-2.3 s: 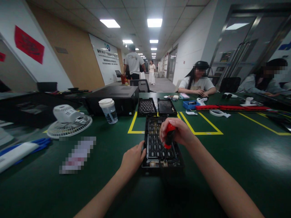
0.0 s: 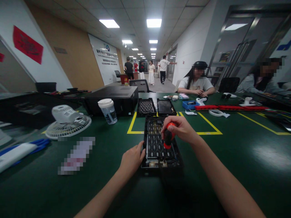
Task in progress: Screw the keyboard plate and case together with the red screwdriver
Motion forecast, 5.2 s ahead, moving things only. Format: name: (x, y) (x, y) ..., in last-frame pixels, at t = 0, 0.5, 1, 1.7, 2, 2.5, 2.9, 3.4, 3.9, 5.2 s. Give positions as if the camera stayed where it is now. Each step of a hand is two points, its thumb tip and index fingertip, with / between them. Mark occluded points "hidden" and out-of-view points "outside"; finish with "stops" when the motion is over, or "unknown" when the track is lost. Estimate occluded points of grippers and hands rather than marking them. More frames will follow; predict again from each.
right hand: (167, 128)/(165, 130) (165, 126)/(166, 129) (170, 119)/(166, 128) (167, 124)/(163, 132) (167, 125)/(165, 129) (166, 126)/(170, 129) (165, 126)/(171, 128) (164, 127)/(173, 128) (162, 129)/(175, 129) (162, 129)/(169, 130)

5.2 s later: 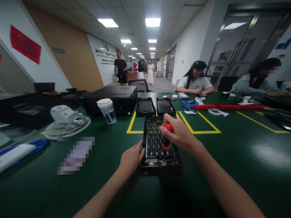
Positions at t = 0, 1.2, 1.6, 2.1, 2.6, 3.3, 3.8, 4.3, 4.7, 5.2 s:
right hand: (160, 127)/(166, 129) (169, 122)/(166, 131) (170, 123)/(165, 131) (169, 123)/(163, 129) (170, 125)/(164, 129) (170, 126)/(166, 127) (168, 128)/(168, 129) (166, 128)/(169, 130) (164, 128)/(171, 128) (162, 127)/(172, 128)

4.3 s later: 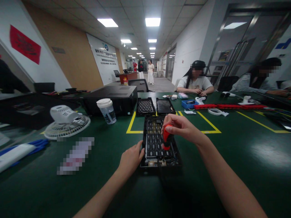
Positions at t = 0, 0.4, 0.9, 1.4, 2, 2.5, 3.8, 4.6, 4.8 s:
right hand: (166, 129)/(169, 130) (164, 128)/(171, 128) (161, 127)/(172, 128) (161, 125)/(172, 126) (161, 123)/(174, 126) (161, 123)/(172, 126) (173, 126)/(166, 130) (173, 125)/(166, 128) (173, 126)/(166, 127)

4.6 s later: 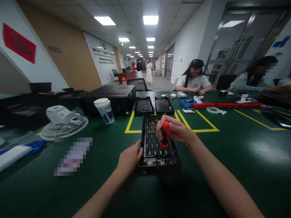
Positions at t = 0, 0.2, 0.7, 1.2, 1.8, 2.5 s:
right hand: (169, 124)/(162, 127) (168, 125)/(162, 126) (168, 125)/(163, 125) (166, 127)/(165, 124) (163, 128)/(168, 123) (158, 128)/(165, 126)

